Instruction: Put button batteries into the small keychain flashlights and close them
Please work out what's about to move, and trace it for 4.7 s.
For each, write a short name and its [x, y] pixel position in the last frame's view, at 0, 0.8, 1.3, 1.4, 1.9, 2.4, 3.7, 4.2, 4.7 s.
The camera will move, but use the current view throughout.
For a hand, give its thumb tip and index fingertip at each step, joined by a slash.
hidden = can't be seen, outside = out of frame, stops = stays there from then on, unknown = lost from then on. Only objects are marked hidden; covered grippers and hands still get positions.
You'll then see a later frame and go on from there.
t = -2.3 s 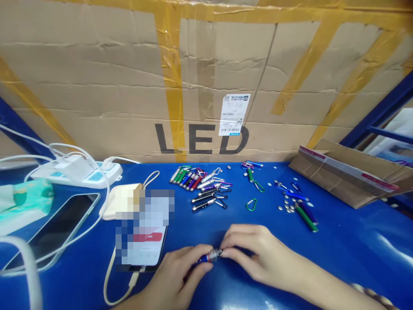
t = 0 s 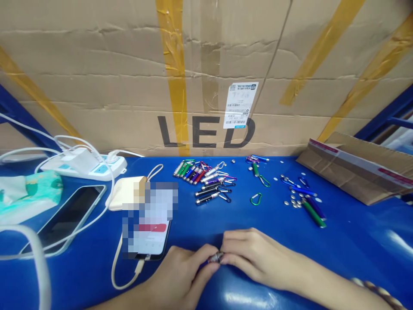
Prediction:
blue keychain flashlight: [212, 259] [218, 268] [214, 257] [207, 254] [214, 236] [204, 193] [202, 227] [201, 231] [188, 219]
silver end cap with ring: [221, 256] [221, 266] [220, 255] [219, 249] [225, 233] [214, 190] [207, 222] [211, 229] [202, 215]
blue carabiner clip: [287, 182] [287, 182] [287, 182] [287, 182] [287, 182] [287, 182] [286, 173] [264, 172] [222, 232]
silver end cap with ring: hidden hidden hidden hidden hidden hidden hidden [252, 179] [210, 237]
left hand: [218, 260]/[218, 268] [219, 272]/[219, 263] [217, 261]/[218, 261] [213, 255]/[217, 252] [214, 241]/[217, 247] [204, 194]/[209, 196] [208, 225]/[207, 225] [205, 230]/[208, 232] [215, 239]/[223, 236]
right hand: [219, 257]/[228, 270] [218, 266]/[235, 290] [215, 252]/[229, 278] [215, 248]/[227, 270] [228, 234]/[231, 254] [210, 190]/[219, 211] [286, 180]/[281, 174] [263, 176]/[259, 173] [223, 233]/[220, 231]

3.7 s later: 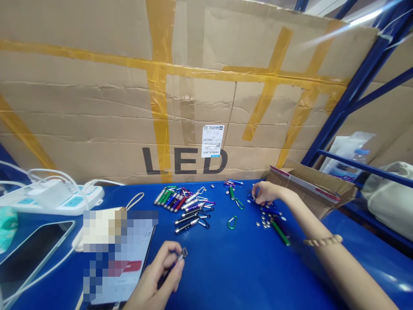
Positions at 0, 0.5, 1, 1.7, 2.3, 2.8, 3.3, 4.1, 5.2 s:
blue keychain flashlight: [179, 258] [179, 264] [167, 251] stops
silver end cap with ring: [185, 252] [189, 260] [181, 245] stops
blue carabiner clip: [254, 196] [232, 198] [195, 259] [195, 267] [194, 263] [193, 269] [191, 270] [237, 204] [231, 204]
silver end cap with ring: hidden [224, 204] [178, 271] [177, 263] [180, 268] [180, 270] [181, 270] [200, 284] [203, 239]
left hand: [184, 254]/[184, 256] [183, 261]/[186, 264] [190, 269]/[198, 265] [184, 269]/[193, 259] [189, 276]/[191, 270] [187, 271]/[196, 272] [194, 280]/[192, 297] [203, 289]/[207, 282] unknown
right hand: [257, 203]/[252, 197] [233, 200]/[231, 198] [195, 259]/[194, 258] [198, 276]/[192, 273] [199, 274]/[188, 253] [190, 283]/[185, 286] [191, 280]/[187, 283] [237, 203]/[234, 206] [210, 245]/[205, 247]

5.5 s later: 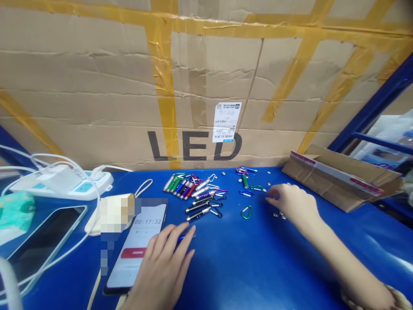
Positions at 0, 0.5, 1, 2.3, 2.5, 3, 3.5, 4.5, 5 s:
blue keychain flashlight: [182, 237] [198, 259] [195, 264] [180, 253] [178, 252] [184, 263] [179, 261] [180, 258] [183, 257]
silver end cap with ring: [197, 242] [206, 258] [196, 247] [179, 238] [177, 236] [186, 254] [180, 247] [181, 241] [183, 239]
blue carabiner clip: [245, 194] [245, 193] [239, 191] [203, 263] [202, 255] [203, 262] [205, 262] [204, 273] [203, 276]
left hand: [187, 246]/[196, 231] [192, 256]/[207, 253] [204, 255]/[200, 248] [204, 248]/[186, 259] [202, 248]/[185, 258] [195, 254]/[187, 273] [196, 252]/[185, 271] [200, 252]/[189, 268] [201, 254]/[193, 262]
right hand: [270, 198]/[267, 196] [250, 195]/[247, 195] [243, 194]/[241, 195] [217, 264]/[207, 266] [218, 257]/[207, 260] [206, 272]/[194, 254] [202, 274]/[195, 262] [206, 267]/[193, 264] [204, 269]/[191, 240]

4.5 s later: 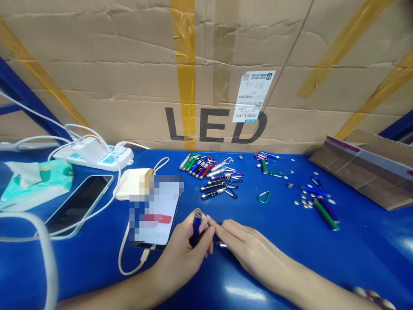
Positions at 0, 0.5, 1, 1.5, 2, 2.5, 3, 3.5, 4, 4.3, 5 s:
blue keychain flashlight: [196, 227] [199, 227] [196, 229] [202, 237] [206, 227] [211, 239] [208, 237] [201, 223] [220, 205] [213, 195] [213, 195]
silver end cap with ring: [198, 213] [199, 211] [199, 219] [205, 231] [213, 222] [218, 234] [217, 231] [211, 217] [228, 196] hidden hidden
blue carabiner clip: [221, 243] [220, 245] [215, 235] [218, 234] [227, 219] [222, 228] [222, 223] [222, 218] [233, 194] stops
blue keychain flashlight: [316, 191] [316, 191] [316, 191] [316, 191] [316, 191] [316, 191] [316, 191] [316, 191] [316, 191] [316, 191] [309, 185]
left hand: [216, 224]/[205, 237] [217, 226]/[209, 232] [208, 222]/[201, 234] [211, 229]/[206, 244] [210, 228]/[214, 236] [217, 239]/[217, 247] [215, 236]/[218, 240] [209, 220]/[211, 216] [206, 231]/[218, 218] [211, 237]/[226, 239] [215, 238]/[228, 249]
right hand: [222, 238]/[208, 234] [220, 239]/[207, 214] [218, 240]/[208, 220] [219, 239]/[213, 234] [233, 222]/[222, 213] [230, 232]/[221, 221] [228, 229]/[219, 222] [225, 221]/[216, 223] [234, 203]/[235, 199] [227, 214]/[222, 211] [314, 189]/[302, 184]

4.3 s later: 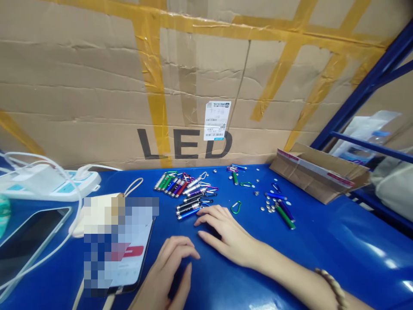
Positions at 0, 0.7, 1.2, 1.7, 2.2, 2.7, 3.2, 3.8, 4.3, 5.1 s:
blue keychain flashlight: [276, 195] [269, 193] [220, 221] [197, 256] [190, 246] [187, 248] [189, 252] [193, 256] stops
silver button battery: hidden hidden hidden hidden hidden hidden hidden [240, 199] [216, 225] [203, 247]
left hand: [184, 262]/[199, 261] [188, 262]/[200, 272] [192, 263]/[199, 244] [198, 261]/[194, 282] [190, 249]/[197, 251] [190, 249]/[197, 253] [192, 255]/[198, 258] [196, 260]/[202, 263] stops
right hand: [201, 233]/[197, 230] [273, 195]/[264, 192] [222, 226]/[219, 220] [243, 199]/[240, 196] [260, 207]/[259, 207] [254, 200]/[255, 202] [246, 200]/[245, 194] [238, 198]/[240, 199] [218, 224]/[220, 225] [208, 255]/[201, 251]

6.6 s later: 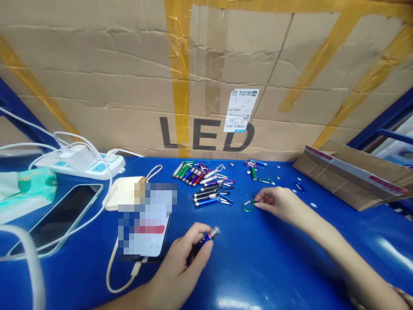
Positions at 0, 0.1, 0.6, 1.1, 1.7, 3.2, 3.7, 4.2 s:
silver button battery: [254, 201] [248, 203] [226, 231] [224, 232] [222, 234] hidden hidden hidden
silver button battery: hidden hidden hidden hidden hidden [268, 207] [238, 204] [222, 230]
right hand: [257, 203]/[257, 203] [249, 204]/[250, 204] [228, 235]/[221, 227] [229, 237]/[220, 229] [229, 241]/[217, 228] [272, 210]/[270, 206] [241, 207]/[238, 206] [233, 240]/[221, 235]

